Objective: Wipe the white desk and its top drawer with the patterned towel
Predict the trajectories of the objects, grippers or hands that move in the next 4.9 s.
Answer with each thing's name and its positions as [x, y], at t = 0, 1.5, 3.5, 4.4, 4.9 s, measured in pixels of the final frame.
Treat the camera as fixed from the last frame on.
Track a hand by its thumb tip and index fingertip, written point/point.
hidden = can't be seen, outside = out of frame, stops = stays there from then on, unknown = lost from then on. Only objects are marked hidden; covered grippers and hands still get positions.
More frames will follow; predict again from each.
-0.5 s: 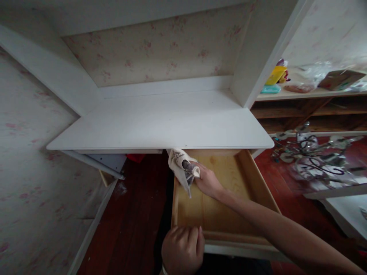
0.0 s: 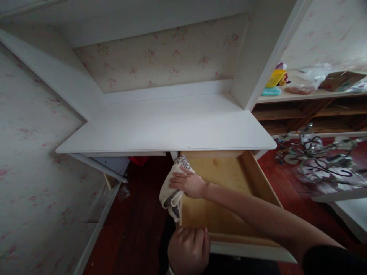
cream and grey patterned towel: [174, 189] [279, 245] [276, 214] [273, 203] [248, 230]
left hand: [203, 230]/[202, 242] [206, 227]/[211, 226] [210, 229]/[209, 236] [208, 230]/[206, 237] [208, 262]/[215, 260]
right hand: [181, 189]/[169, 187] [328, 255]/[293, 248] [299, 233]/[270, 208] [295, 210]/[282, 216] [273, 241]/[261, 249]

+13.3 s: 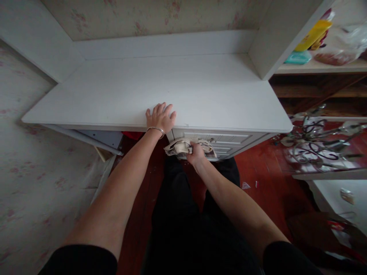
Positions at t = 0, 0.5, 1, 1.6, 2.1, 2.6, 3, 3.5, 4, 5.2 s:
cream and grey patterned towel: [188, 148] [239, 149] [217, 149] [207, 161] [207, 155] [209, 175] [215, 160] [206, 149] [188, 101] [171, 100]
left hand: [174, 113]/[172, 106] [174, 113]/[172, 106] [173, 114]/[172, 109] [192, 156]/[185, 127] [188, 157]/[191, 146] [191, 147]/[189, 135] [202, 161]/[201, 146] [184, 137]/[186, 128] [174, 104]/[172, 95] [188, 109]/[180, 91]
right hand: [188, 140]/[189, 138] [237, 142]/[238, 137] [228, 142]/[226, 137] [228, 159]/[219, 152] [217, 178]/[222, 140] [245, 150]/[225, 144] [226, 164]/[228, 138] [219, 156]/[219, 142] [204, 111]/[218, 92] [262, 109]/[260, 107]

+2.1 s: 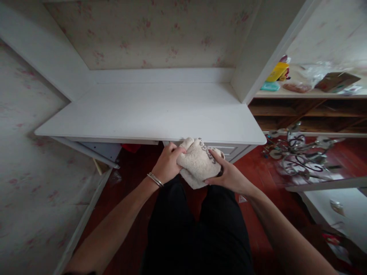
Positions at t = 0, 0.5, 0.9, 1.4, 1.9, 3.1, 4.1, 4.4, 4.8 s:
cream and grey patterned towel: [198, 162] [199, 177] [204, 165] [197, 156] [183, 120] [170, 118] [170, 117] [171, 112] [185, 119]
left hand: [184, 164]/[186, 154] [185, 154]/[184, 145] [193, 165]/[194, 155] [180, 146]/[182, 140] [173, 122]/[171, 115] [184, 125]/[177, 111] [178, 125]/[175, 113] [174, 120]/[177, 117] [172, 124]/[177, 125]
right hand: [206, 181]/[210, 149] [224, 156]/[212, 152] [212, 167]/[215, 148] [207, 162]/[208, 152] [195, 128]/[205, 114] [241, 126]/[240, 125] [242, 127]/[241, 125] [242, 127]/[241, 124] [240, 127]/[238, 125]

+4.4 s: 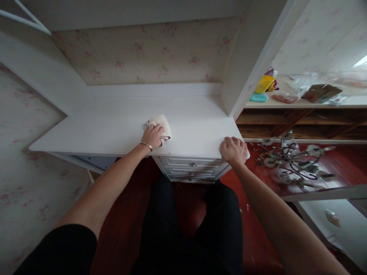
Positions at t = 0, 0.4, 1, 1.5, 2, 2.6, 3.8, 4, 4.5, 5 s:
cream and grey patterned towel: [159, 128] [172, 135] [170, 133] [171, 126] [173, 130] [172, 120] [181, 127] [178, 133] [179, 133] [188, 133]
left hand: [161, 136]/[165, 132] [159, 140]/[165, 141] [165, 131]/[164, 135] [161, 123]/[162, 124] [163, 127]/[163, 126] [159, 116]/[158, 112] [163, 111]/[162, 111] [168, 115]/[168, 117] [167, 135]/[167, 131] [127, 114]/[127, 111]
right hand: [226, 142]/[226, 139] [223, 143]/[222, 140] [180, 131]/[183, 131] [178, 134]/[181, 133] [180, 132]/[188, 130] [177, 119]/[177, 113] [201, 113]/[206, 111] [186, 127]/[194, 120] [189, 126]/[190, 120] [229, 117]/[226, 117]

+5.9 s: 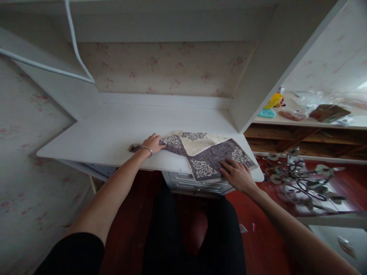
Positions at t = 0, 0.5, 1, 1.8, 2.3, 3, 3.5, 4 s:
cream and grey patterned towel: [200, 152] [214, 157] [207, 156] [211, 142] [210, 132] [214, 146] [215, 151] [216, 155]
left hand: [166, 147]/[162, 142] [179, 148]/[179, 142] [167, 150]/[174, 142] [173, 118]/[174, 116] [183, 92]/[184, 88] [193, 162]/[200, 157] [198, 180]/[205, 172] [193, 176]/[200, 175]
right hand: [222, 169]/[220, 163] [182, 151]/[189, 133] [187, 143]/[183, 140] [226, 111]/[229, 102] [225, 83]/[220, 93] [250, 142]/[248, 143] [260, 168]/[249, 166] [257, 183]/[249, 173]

